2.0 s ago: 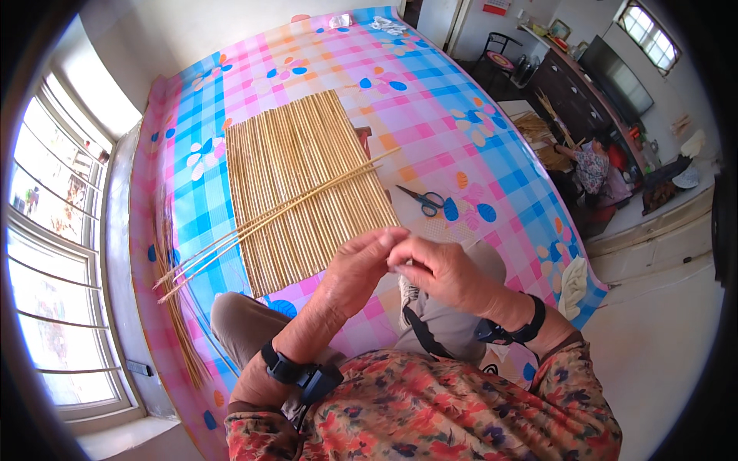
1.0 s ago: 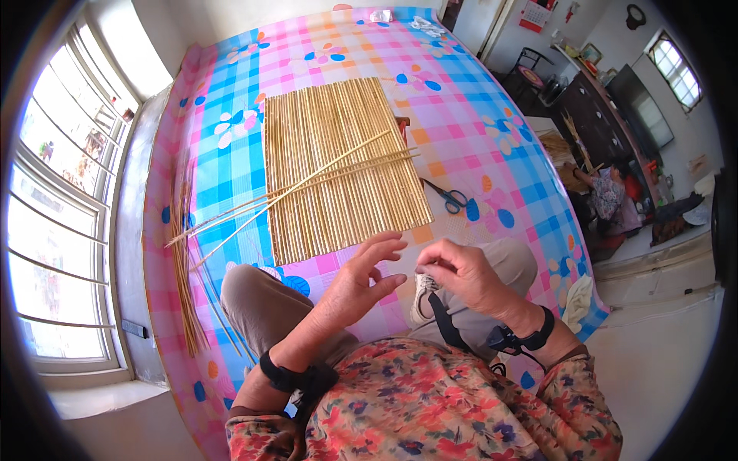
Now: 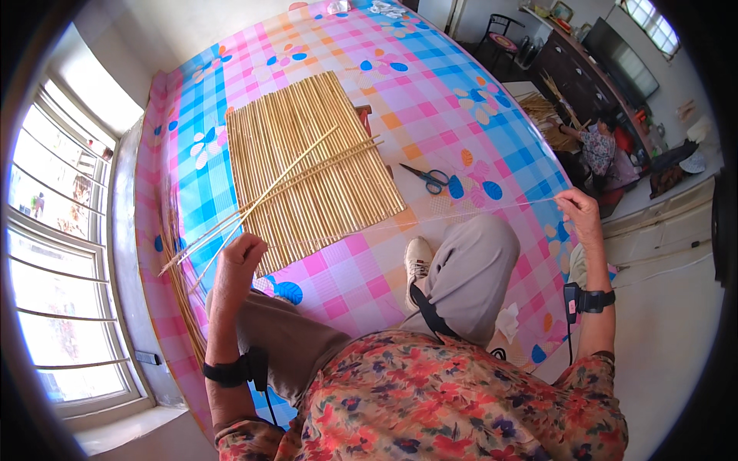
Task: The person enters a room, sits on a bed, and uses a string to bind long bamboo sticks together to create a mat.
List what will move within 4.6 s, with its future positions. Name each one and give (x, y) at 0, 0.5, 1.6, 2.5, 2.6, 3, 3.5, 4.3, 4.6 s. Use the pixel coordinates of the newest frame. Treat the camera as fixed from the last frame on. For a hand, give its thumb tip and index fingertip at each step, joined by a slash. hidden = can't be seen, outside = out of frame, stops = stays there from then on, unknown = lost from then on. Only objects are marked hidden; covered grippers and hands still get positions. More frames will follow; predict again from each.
thin white string: (409, 222) (442, 234) (413, 209) (390, 259) (388, 264) stops
bunch of long bamboo sticks: (263, 197) (263, 197) (271, 197) (252, 220) (243, 227) (243, 231) (261, 244) (278, 230) (287, 231)
left hand: (261, 247)/(258, 250) (317, 283)/(313, 281) (286, 196)/(291, 181) (275, 215)/(281, 201) (263, 223)/(269, 206) (257, 229)/(264, 209) (279, 241)/(287, 219) (294, 224)/(302, 211) (298, 239)/(299, 234)
right hand: (558, 199)/(557, 201) (587, 173)/(586, 167) (412, 213)/(412, 217) (497, 189)/(497, 192) (479, 212)/(482, 213) (463, 229)/(466, 228) (462, 226)/(468, 227) (389, 190)/(380, 192) (417, 152)/(398, 154)

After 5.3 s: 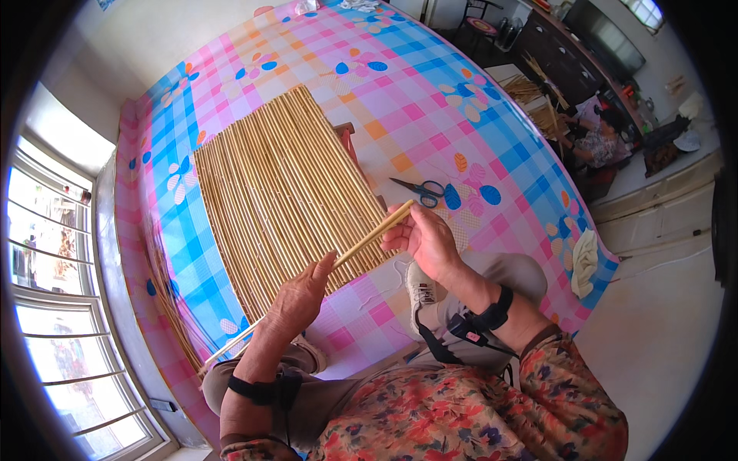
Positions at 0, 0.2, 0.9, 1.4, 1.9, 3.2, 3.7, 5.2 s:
bunch of long bamboo sticks: (306, 286) (311, 284) (267, 289) (265, 290) (260, 288) (255, 286) (271, 296) (280, 301)
left hand: (321, 282)/(330, 255) (324, 281)/(335, 252) (341, 252)/(344, 232) (339, 255)/(340, 240) (334, 257)/(341, 238) (327, 261)/(331, 250) (335, 261)/(334, 255) (321, 266)/(318, 273)
right hand: (417, 202)/(391, 212) (425, 198)/(398, 207) (425, 190)/(415, 192) (421, 192)/(413, 193) (415, 199)/(409, 196) unknown

